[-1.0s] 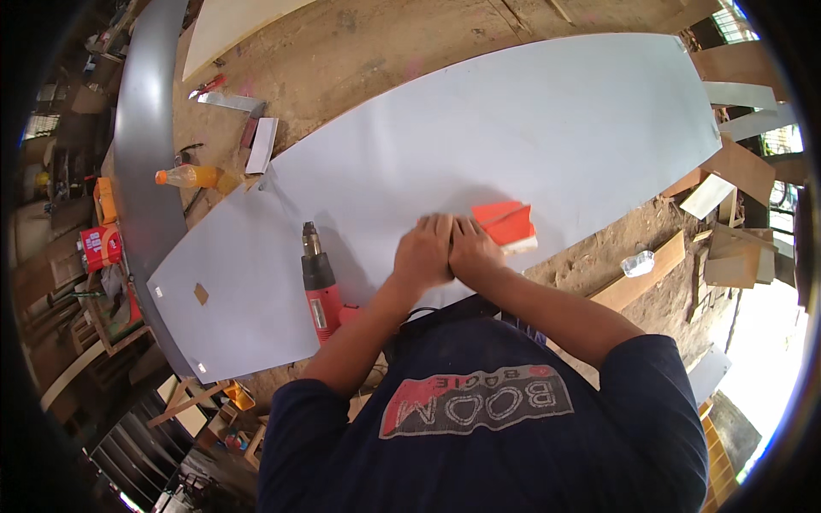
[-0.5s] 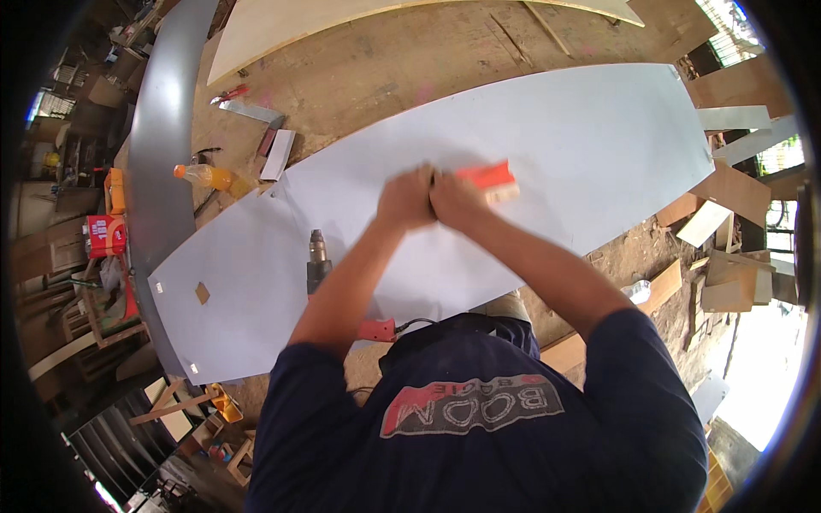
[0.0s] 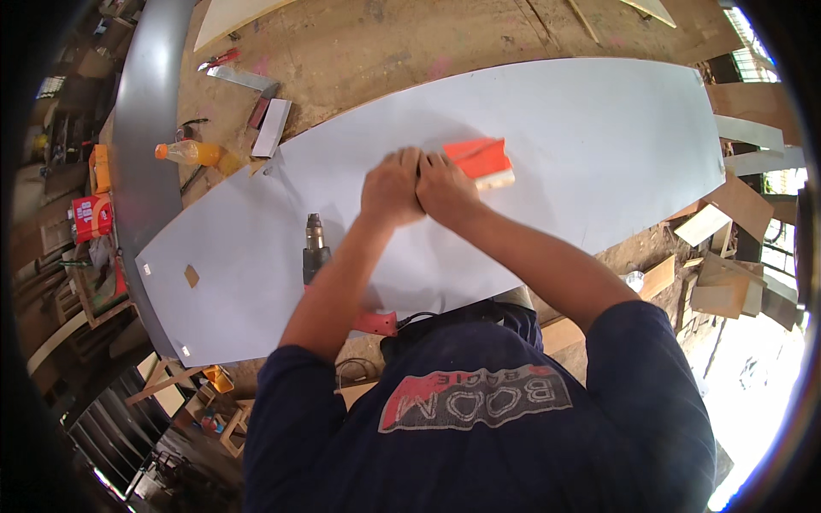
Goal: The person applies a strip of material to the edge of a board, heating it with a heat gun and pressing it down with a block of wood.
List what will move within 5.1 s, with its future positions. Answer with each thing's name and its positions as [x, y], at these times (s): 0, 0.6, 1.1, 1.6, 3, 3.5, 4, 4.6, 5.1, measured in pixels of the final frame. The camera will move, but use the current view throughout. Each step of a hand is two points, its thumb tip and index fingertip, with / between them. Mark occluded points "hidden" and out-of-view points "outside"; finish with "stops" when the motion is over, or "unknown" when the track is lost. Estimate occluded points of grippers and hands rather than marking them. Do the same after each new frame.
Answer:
wooden block with orange pad: [464, 167] [470, 211] [432, 100] [526, 240] [464, 166] [493, 172] [446, 141] [426, 132] [390, 107]
left hand: [425, 185]/[419, 160] [429, 239]/[425, 210] [391, 128]/[379, 107] [507, 272]/[493, 253] [456, 214]/[438, 207] [475, 215]/[463, 207] [431, 186]/[415, 179] [406, 177]/[388, 165] [381, 146]/[357, 141]
right hand: [429, 188]/[426, 177] [433, 235]/[432, 225] [397, 125]/[395, 119] [504, 272]/[494, 256] [460, 211]/[453, 209] [479, 212]/[473, 210] [432, 186]/[428, 185] [407, 175]/[405, 172] [369, 148]/[362, 145]

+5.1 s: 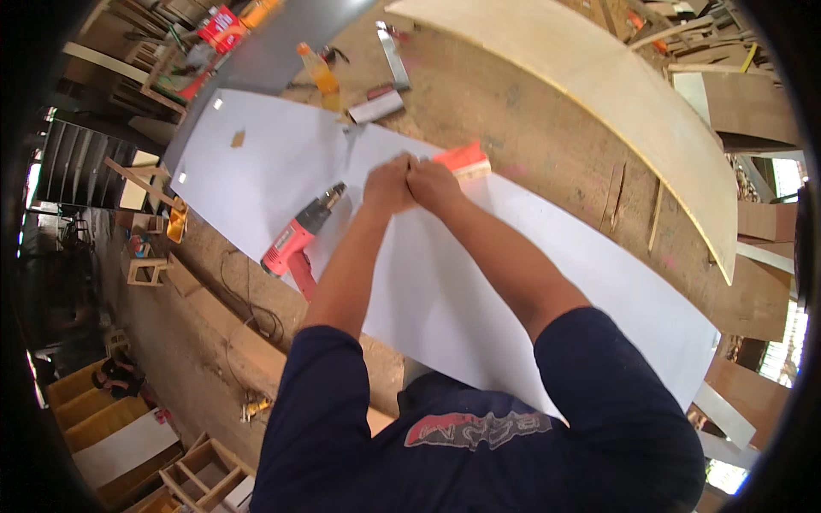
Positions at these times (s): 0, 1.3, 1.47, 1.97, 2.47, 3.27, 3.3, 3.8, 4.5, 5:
wooden block with orange pad: [453, 165] [575, 336] [602, 349] [526, 289] [675, 374] [473, 384] [460, 389] [551, 393] [634, 353] [709, 346]
left hand: [422, 185]/[411, 167] [495, 261]/[481, 217] [510, 236]/[490, 195] [481, 347]/[484, 343] [467, 385]/[478, 355] [429, 349]/[429, 324] [429, 350]/[430, 324] [500, 364]/[512, 333] [519, 360]/[533, 323] [519, 361]/[533, 322]
right hand: [415, 179]/[413, 174] [561, 340]/[558, 314] [591, 348]/[596, 324] [512, 271]/[518, 250] [669, 376]/[680, 369] [450, 375]/[461, 356] [432, 376]/[441, 357] [550, 371]/[560, 367] [642, 324]/[643, 321] [702, 343]/[707, 340]

